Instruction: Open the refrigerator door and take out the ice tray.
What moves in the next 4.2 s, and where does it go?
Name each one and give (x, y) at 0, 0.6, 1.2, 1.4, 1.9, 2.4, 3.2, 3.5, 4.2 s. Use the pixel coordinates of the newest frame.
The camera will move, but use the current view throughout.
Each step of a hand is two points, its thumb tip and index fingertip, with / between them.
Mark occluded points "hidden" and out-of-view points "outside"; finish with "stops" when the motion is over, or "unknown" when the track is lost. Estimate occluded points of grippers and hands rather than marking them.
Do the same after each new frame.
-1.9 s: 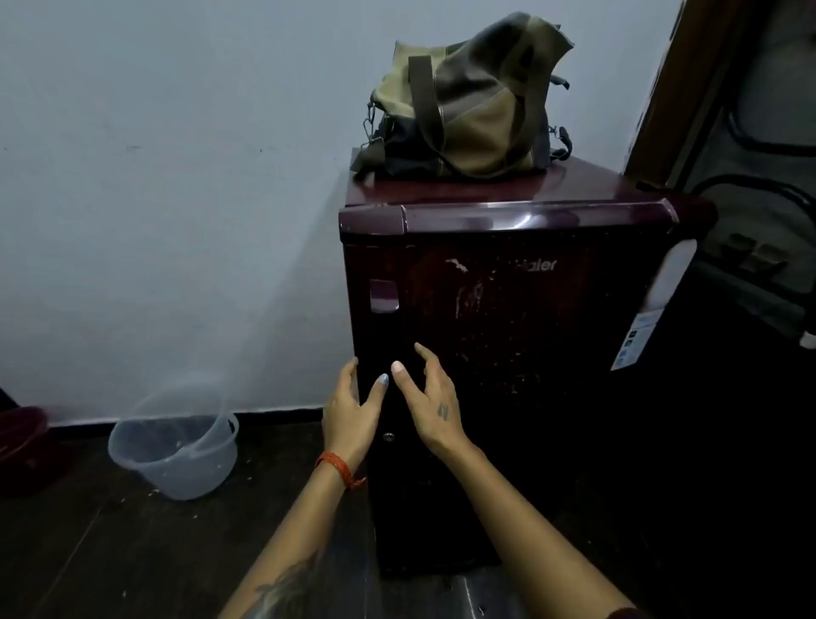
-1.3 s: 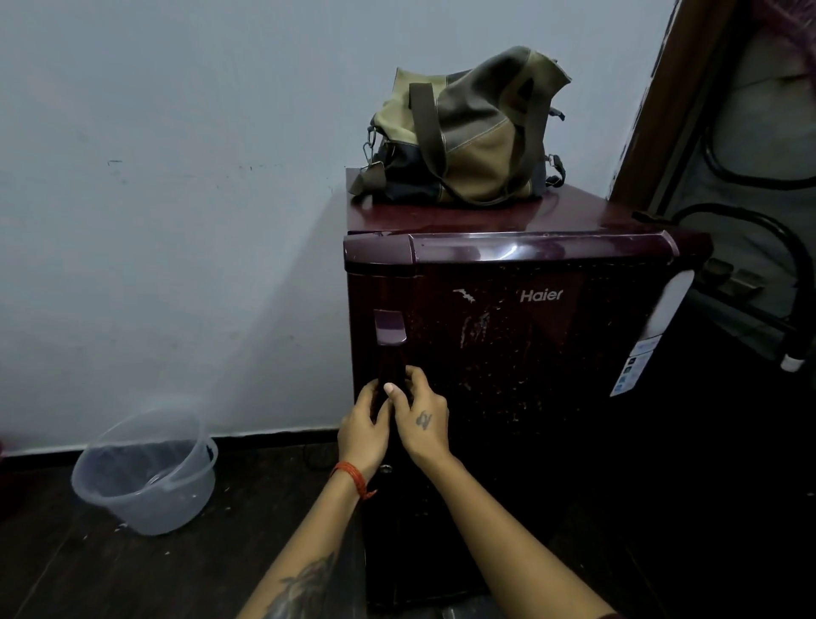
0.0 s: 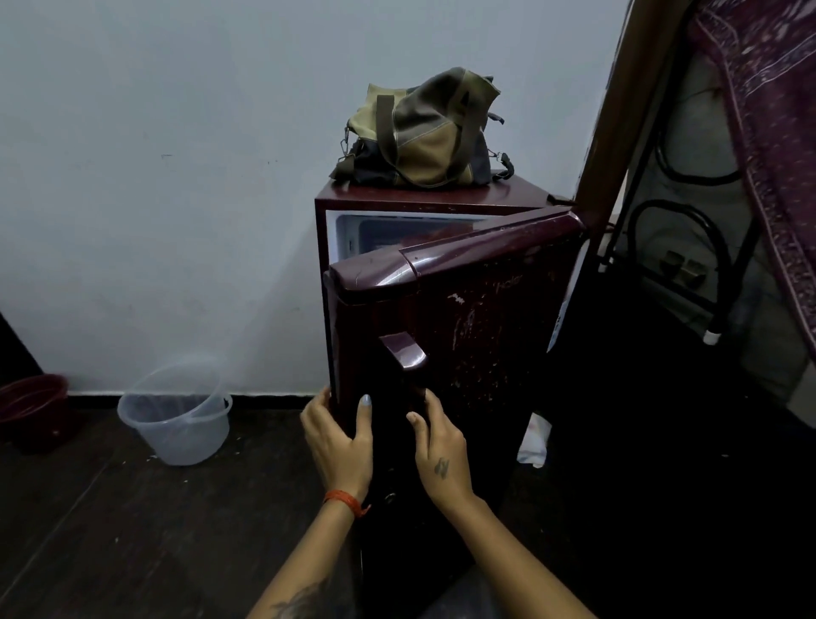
maroon refrigerator door: (453, 402) (462, 429) (536, 454) (570, 462) (629, 481) (653, 480) (659, 457) stops
left hand: (369, 393)/(334, 384) (404, 427)/(401, 410) (530, 479)/(534, 490) (612, 501)/(597, 500) (750, 530)/(712, 461) (810, 549)/(812, 474) (619, 491)/(581, 444) (512, 438)/(482, 407) (424, 368)/(407, 352)
right hand: (411, 412)/(418, 384) (469, 495)/(502, 469) (540, 542)/(599, 502) (599, 557)/(696, 529) (762, 575)/outside outside (654, 512)/(679, 489) (550, 455)/(577, 440) (448, 376)/(475, 364)

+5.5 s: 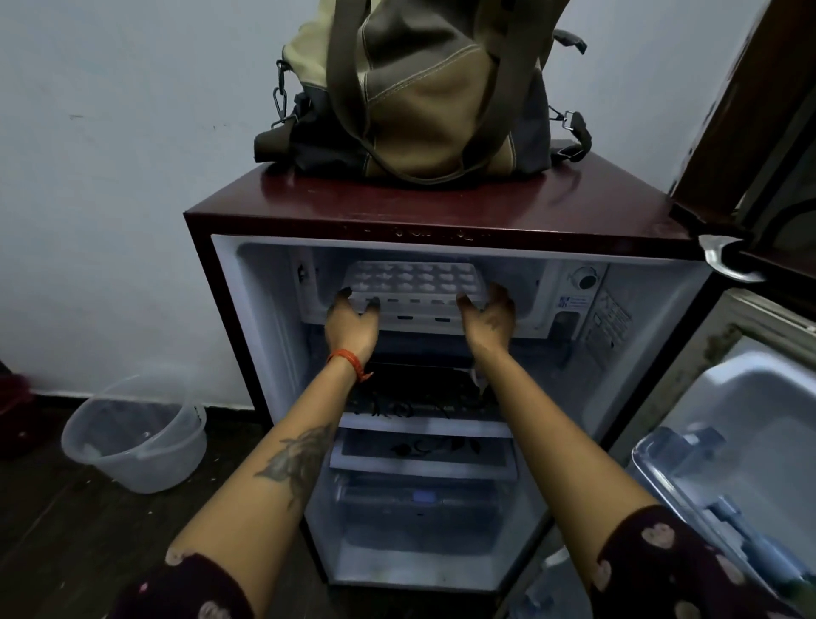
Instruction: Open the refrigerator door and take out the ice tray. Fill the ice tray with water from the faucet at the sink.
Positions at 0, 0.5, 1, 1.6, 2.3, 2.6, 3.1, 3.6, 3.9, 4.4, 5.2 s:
white plastic ice tray: (414, 279) (414, 278) (416, 290) (427, 354) (408, 540) outside outside hidden hidden hidden hidden
left hand: (373, 296)/(347, 286) (365, 290)/(346, 285) (348, 304)/(344, 304) (347, 376)/(347, 360) (308, 506)/(313, 515) (324, 602)/(333, 615) outside unknown
right hand: (460, 290)/(488, 279) (467, 283)/(486, 278) (481, 300)/(487, 299) (504, 398)/(504, 372) outside/(527, 591) outside outside unknown

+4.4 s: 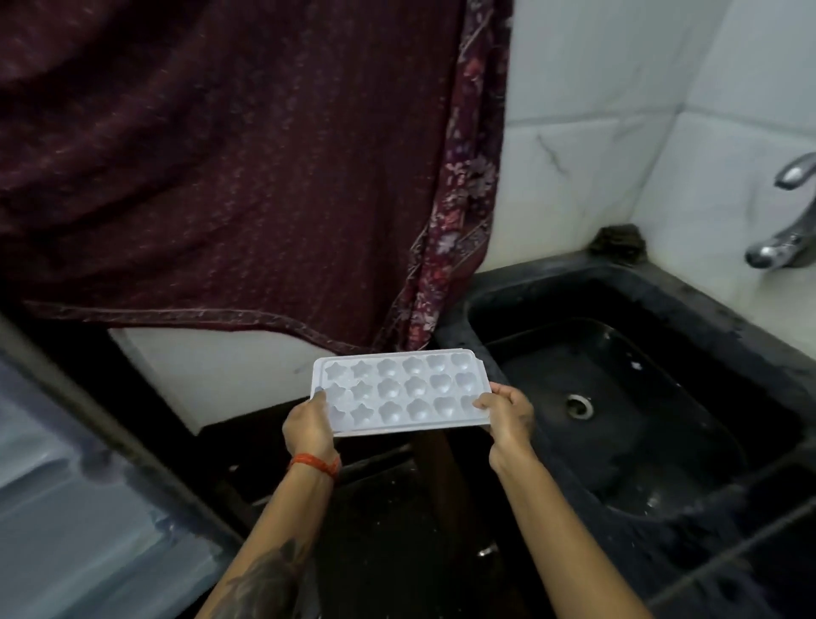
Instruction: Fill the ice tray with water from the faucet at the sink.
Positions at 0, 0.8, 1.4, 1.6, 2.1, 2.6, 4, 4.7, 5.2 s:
white plastic ice tray: (400, 392) (551, 334) (627, 335) (639, 330) (639, 317) (644, 313) (695, 333) (727, 352) (697, 325)
left hand: (324, 391)/(330, 400) (492, 301)/(494, 304) (570, 296)/(573, 303) (582, 290)/(584, 296) (585, 277)/(588, 283) (590, 277)/(595, 280) (627, 291)/(633, 291) (658, 303)/(668, 309) (636, 283)/(643, 288)
right hand: (473, 403)/(480, 388) (611, 376)/(627, 369) (690, 382)/(708, 378) (708, 376)/(720, 373) (752, 269)/(771, 285) (746, 246)/(774, 239) (788, 366)/(771, 378) outside/(812, 407) (789, 355)/(787, 366)

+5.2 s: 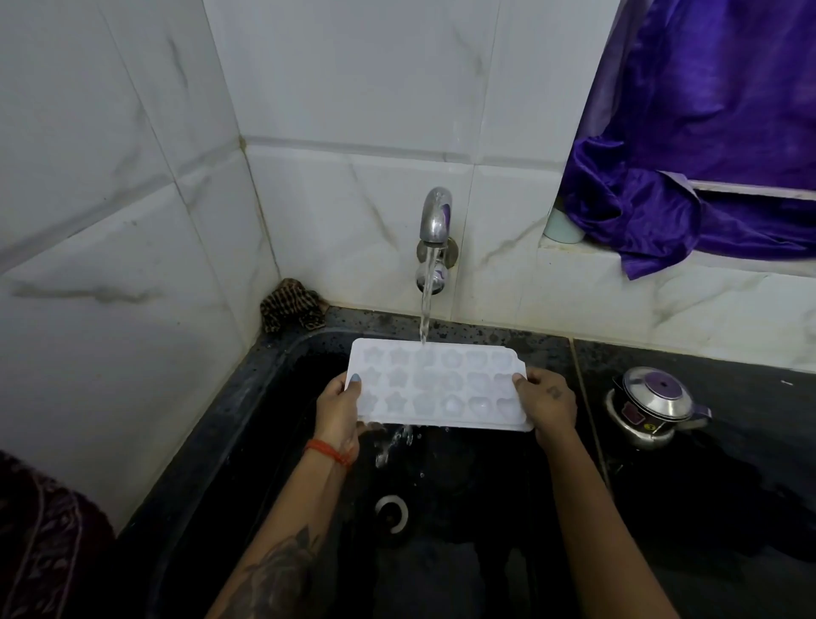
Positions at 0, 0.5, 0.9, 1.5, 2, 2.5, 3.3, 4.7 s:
white plastic ice tray: (439, 384) (397, 393) (381, 393) (378, 398) (370, 392) (394, 415) (414, 440) (411, 431)
left hand: (358, 377)/(366, 372) (312, 388)/(319, 384) (296, 393)/(301, 388) (296, 398)/(300, 394) (284, 392)/(287, 386) (303, 409)/(312, 411) (317, 412)/(324, 423) (310, 399)/(318, 407)
right hand: (516, 370)/(515, 373) (472, 375)/(480, 389) (449, 330)/(453, 341) (421, 262)/(423, 284) (432, 296)/(437, 315) (463, 399)/(474, 379) (500, 420)/(484, 405) (494, 398)/(484, 389)

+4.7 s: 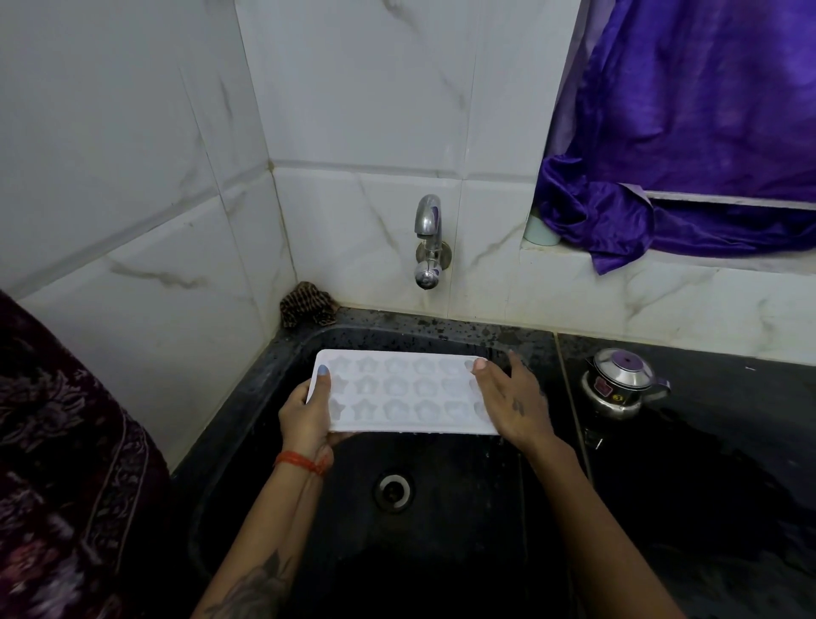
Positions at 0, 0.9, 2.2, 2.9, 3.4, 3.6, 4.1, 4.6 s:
right hand: (476, 360)/(470, 360) (476, 362)/(473, 365) (496, 343)/(469, 368) (447, 367)/(443, 374) (452, 369)/(450, 369) (454, 360)/(446, 369) (458, 366)/(450, 367) (466, 352)/(441, 380)

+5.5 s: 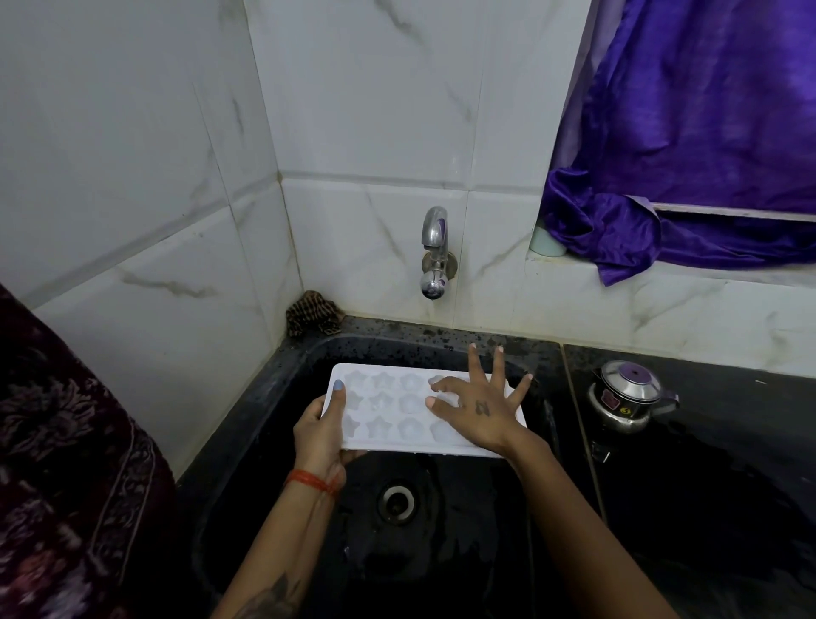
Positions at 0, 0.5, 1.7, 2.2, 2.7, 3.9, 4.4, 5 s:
right hand: (425, 395)/(425, 388) (428, 392)/(431, 383) (427, 397)/(429, 390) (397, 399)/(410, 378) (390, 406)/(406, 391) (391, 406)/(409, 390) (371, 408)/(382, 387) (370, 408)/(385, 387)

